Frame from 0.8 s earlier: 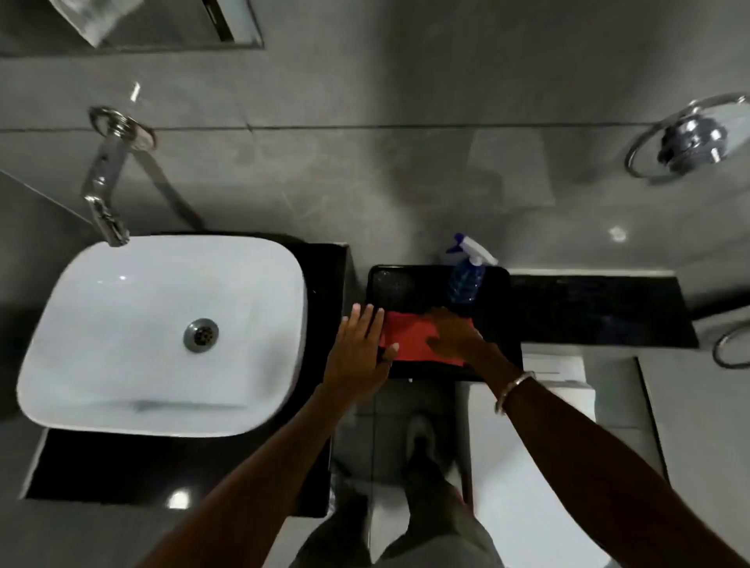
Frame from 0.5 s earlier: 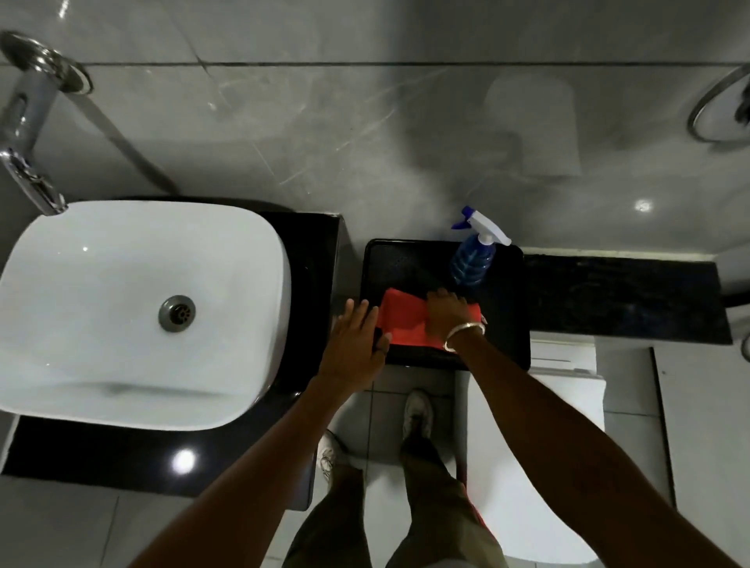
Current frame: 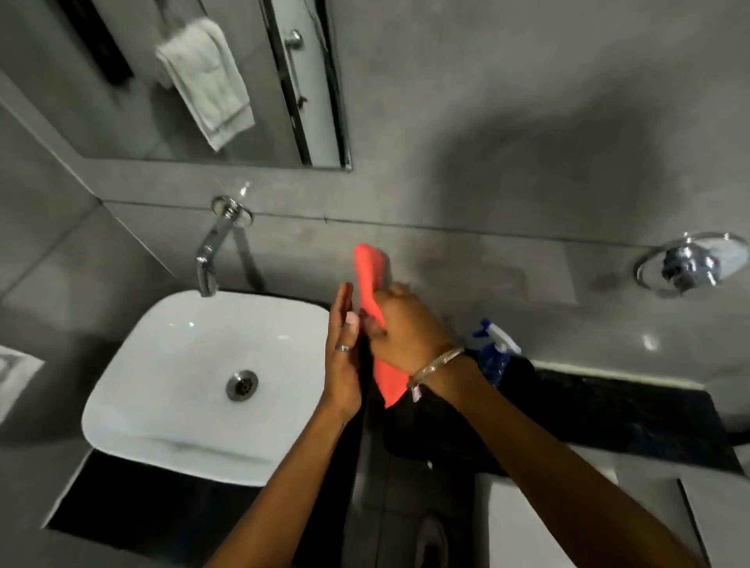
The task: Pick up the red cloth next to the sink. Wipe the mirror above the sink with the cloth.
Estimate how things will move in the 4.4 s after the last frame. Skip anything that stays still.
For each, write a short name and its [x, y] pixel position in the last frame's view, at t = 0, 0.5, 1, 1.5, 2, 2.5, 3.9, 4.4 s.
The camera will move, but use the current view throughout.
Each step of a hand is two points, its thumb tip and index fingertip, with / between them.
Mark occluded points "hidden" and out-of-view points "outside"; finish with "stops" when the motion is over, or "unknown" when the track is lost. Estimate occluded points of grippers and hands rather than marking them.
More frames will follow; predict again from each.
red cloth: [379, 324] [131, 37] outside hidden outside [308, 117] hidden hidden
left hand: [351, 314]/[354, 293] outside unknown
right hand: [370, 324]/[373, 311] outside unknown

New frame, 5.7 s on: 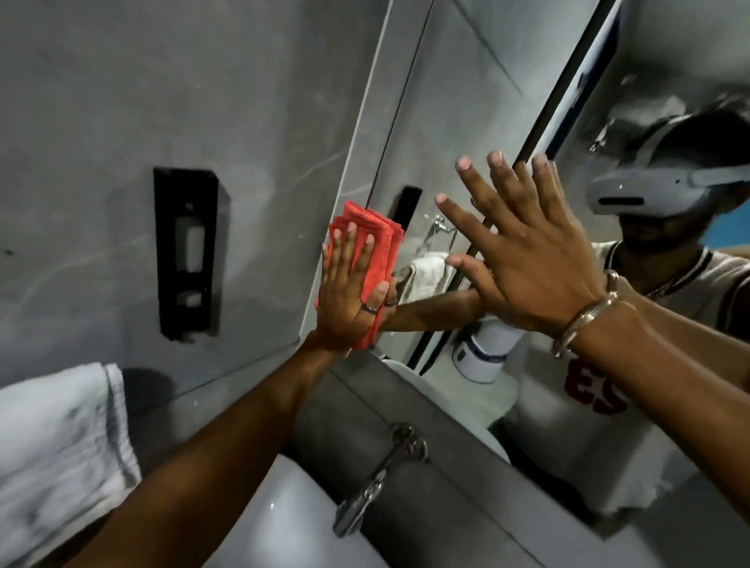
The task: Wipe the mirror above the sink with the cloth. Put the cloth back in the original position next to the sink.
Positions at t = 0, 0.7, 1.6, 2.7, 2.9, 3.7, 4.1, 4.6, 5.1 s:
red cloth: [361, 269] [448, 362] outside [700, 324] outside outside [413, 157] [430, 427] outside
left hand: [381, 275]/[364, 229] [480, 377]/[450, 324] outside [746, 353]/outside outside outside [447, 149]/[421, 96] [444, 386]/[455, 376] outside
right hand: [451, 255]/[449, 188] [550, 395]/[561, 329] outside outside outside outside [580, 82]/[584, 7] [498, 412]/[527, 315] outside

